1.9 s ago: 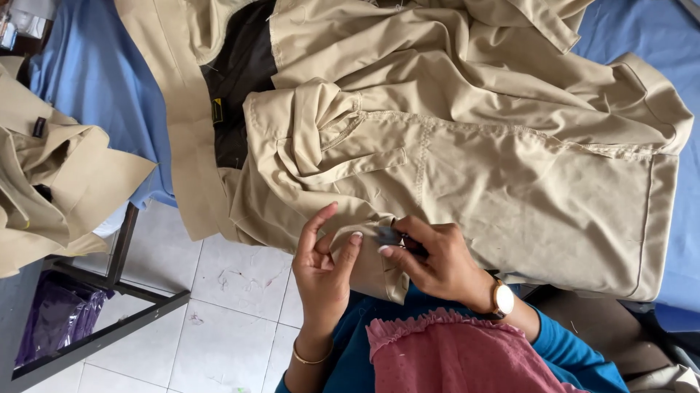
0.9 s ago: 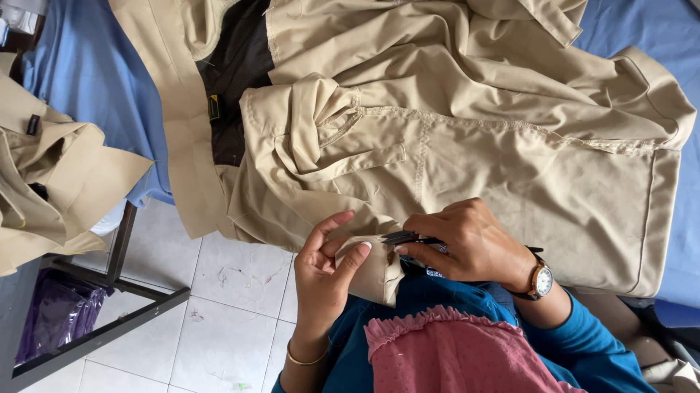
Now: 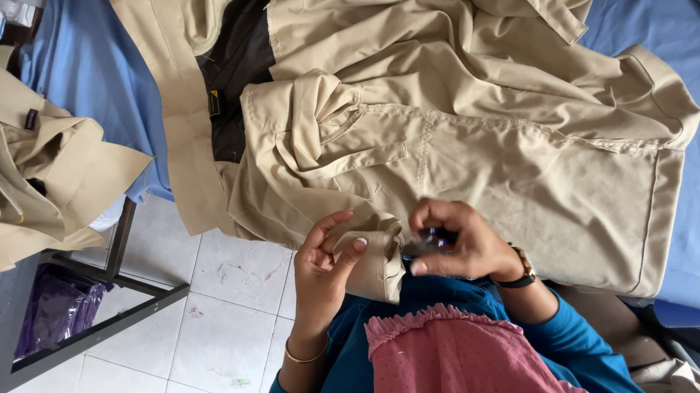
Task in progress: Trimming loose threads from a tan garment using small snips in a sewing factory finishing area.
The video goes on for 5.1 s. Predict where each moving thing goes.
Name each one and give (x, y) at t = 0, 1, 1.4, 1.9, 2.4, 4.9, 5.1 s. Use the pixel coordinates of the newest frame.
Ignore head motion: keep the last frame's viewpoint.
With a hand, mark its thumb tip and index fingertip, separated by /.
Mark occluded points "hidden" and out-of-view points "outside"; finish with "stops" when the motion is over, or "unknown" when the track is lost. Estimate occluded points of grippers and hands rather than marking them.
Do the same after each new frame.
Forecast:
tan shirt with dark lining: (411, 142) (414, 140) (413, 141) (401, 144) (401, 140) (417, 112) (417, 112)
small black thread snips: (427, 242) (411, 187) (388, 199) (422, 225) hidden hidden (544, 158)
left hand: (365, 244)/(352, 215) (217, 250)/(227, 247) (168, 260)/(188, 259) (260, 231)/(256, 227) (418, 213)/(395, 173) (231, 241)/(228, 238) (231, 247)/(234, 244)
right hand: (414, 272)/(424, 242) (395, 192)/(402, 187) (404, 196)/(388, 191) (437, 289)/(380, 168) (478, 149)/(485, 147) unknown

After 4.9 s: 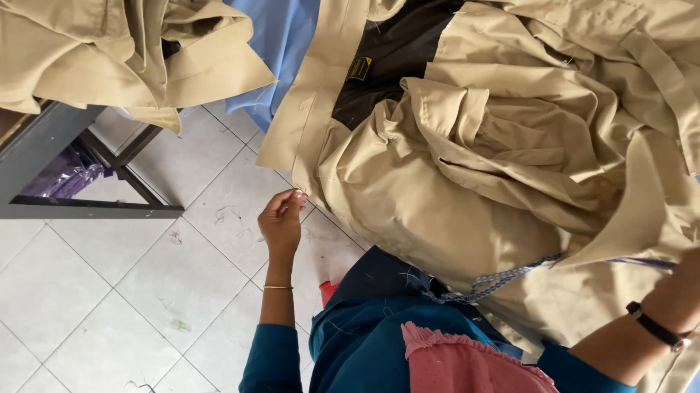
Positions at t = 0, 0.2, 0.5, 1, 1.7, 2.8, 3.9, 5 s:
tan shirt with dark lining: (514, 169) (514, 169) (514, 169) (514, 169) (514, 169) (514, 169) (528, 181) (522, 183)
small black thread snips: hidden (654, 261) (351, 214) (310, 197) (361, 260) (687, 308) (572, 263) (520, 278)
left hand: (298, 193)/(297, 189) (299, 198)/(301, 196) (295, 199)/(301, 199) (292, 201)/(297, 202) (331, 191)/(302, 168) (280, 189)/(282, 181) (524, 234)/(512, 237) (492, 240)/(485, 241)

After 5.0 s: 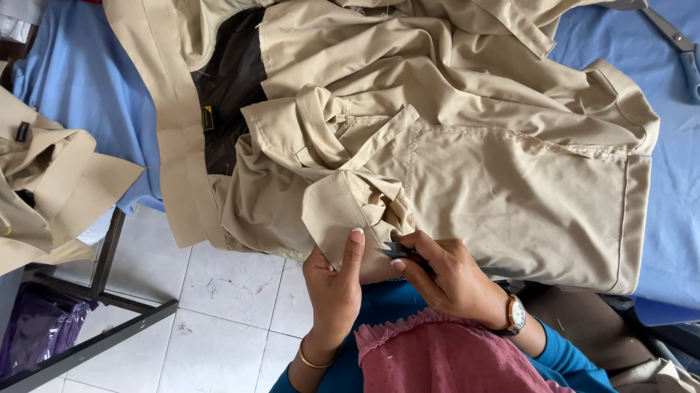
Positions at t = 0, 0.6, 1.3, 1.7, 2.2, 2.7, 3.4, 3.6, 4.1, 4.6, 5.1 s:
small black thread snips: (402, 252) (399, 252) (394, 256) (421, 273) (387, 227) (390, 236) (404, 240) (405, 241) (405, 241) (402, 243) (402, 253)
left hand: (357, 233)/(363, 232) (361, 237)/(365, 233) (350, 247)/(358, 242) (345, 244)/(352, 242) (350, 250)/(361, 222) (354, 252)/(346, 283) (360, 253)/(348, 287) (364, 255)/(355, 287) (365, 254)/(368, 274) (362, 251)/(361, 276) (360, 251)/(357, 282)
right hand: (398, 264)/(399, 252) (397, 262)/(397, 250) (358, 275)/(358, 242) (409, 291)/(426, 288) (378, 242)/(384, 220) (384, 249)/(387, 232) (397, 256)/(399, 233) (396, 256)/(399, 236) (397, 250)/(407, 239) (392, 254)/(399, 236) (395, 271)/(394, 256)

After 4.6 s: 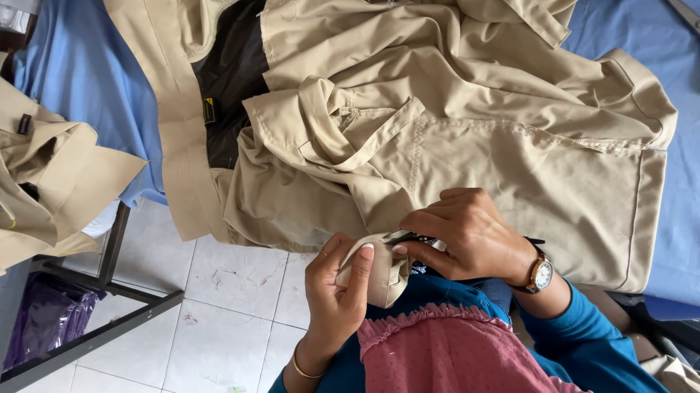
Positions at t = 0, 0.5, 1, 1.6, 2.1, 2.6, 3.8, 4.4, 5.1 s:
small black thread snips: (408, 239) (408, 250) (437, 285) (429, 214) (417, 237) (410, 238) (419, 243) (437, 240) (464, 208)
left hand: (367, 247)/(366, 272) (365, 247)/(361, 279) (350, 240)/(362, 260) (372, 245)/(375, 264) (377, 241)/(386, 250) (377, 246)/(388, 247) (376, 244)/(396, 251) (375, 241)/(382, 264) (361, 242)/(376, 252)
right hand: (398, 251)/(406, 232) (401, 268)/(399, 253) (401, 288)/(433, 280) (399, 217)/(399, 200) (407, 255)/(409, 234) (400, 252)/(401, 231) (381, 263)/(407, 219) (402, 248)/(409, 223) (457, 190)/(434, 194)

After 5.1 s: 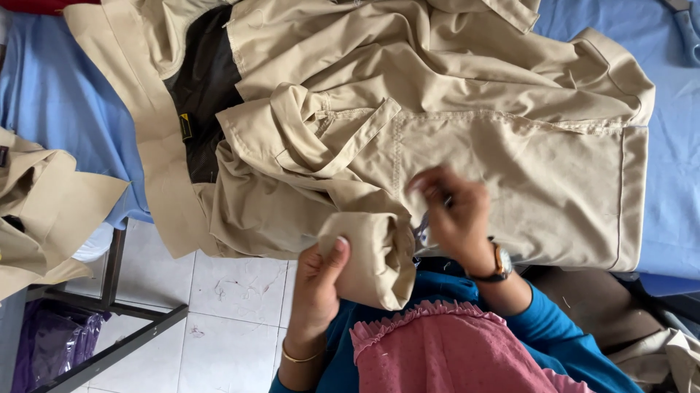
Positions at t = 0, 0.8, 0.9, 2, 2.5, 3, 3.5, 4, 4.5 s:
small black thread snips: (443, 203) (442, 211) (442, 215) (430, 198) (430, 200) (426, 194) (419, 195) (420, 181) (422, 180)
left hand: (342, 246)/(360, 255) (343, 238)/(329, 216) (332, 221)/(315, 197) (361, 208)/(324, 191) (394, 224)/(387, 209) (371, 220)/(367, 217) (375, 205)/(382, 201) (366, 199)/(369, 201) (387, 240)/(373, 231)
right hand: (435, 185)/(412, 191) (429, 218)/(425, 230) (428, 227)/(411, 218) (409, 202)/(404, 205) (407, 202)/(406, 214) (399, 197)/(401, 213) (390, 191)/(393, 204) (397, 183)/(396, 202) (401, 183)/(400, 198)

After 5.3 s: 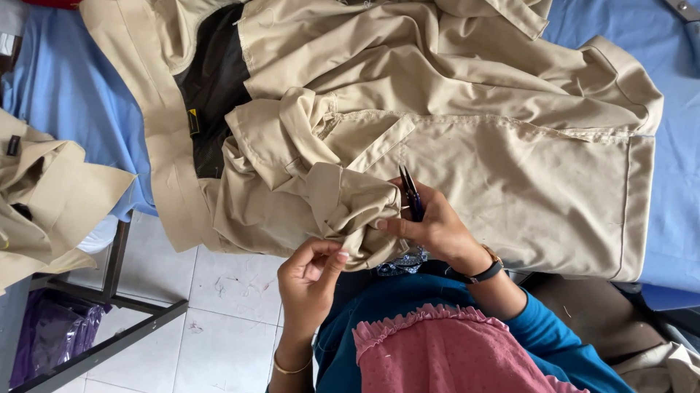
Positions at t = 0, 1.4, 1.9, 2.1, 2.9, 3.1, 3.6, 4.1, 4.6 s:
small black thread snips: (411, 193) (410, 194) (403, 204) (403, 208) (399, 205) (396, 210) (391, 221) (398, 230) (397, 230)
left hand: (346, 256)/(345, 252) (236, 232)/(223, 231) (376, 253)/(360, 251) (362, 246)/(359, 249) (290, 245)/(276, 229) (355, 228)/(354, 218) (343, 220)/(350, 243) (363, 220)/(360, 244) (367, 220)/(363, 244)
right hand: (379, 225)/(377, 196) (388, 203)/(384, 208) (376, 212)/(376, 212) (375, 215)/(375, 216) (370, 228)/(373, 221) (368, 219)/(369, 231) (369, 223)/(369, 235) (385, 238)/(378, 229) (382, 241)/(386, 234)

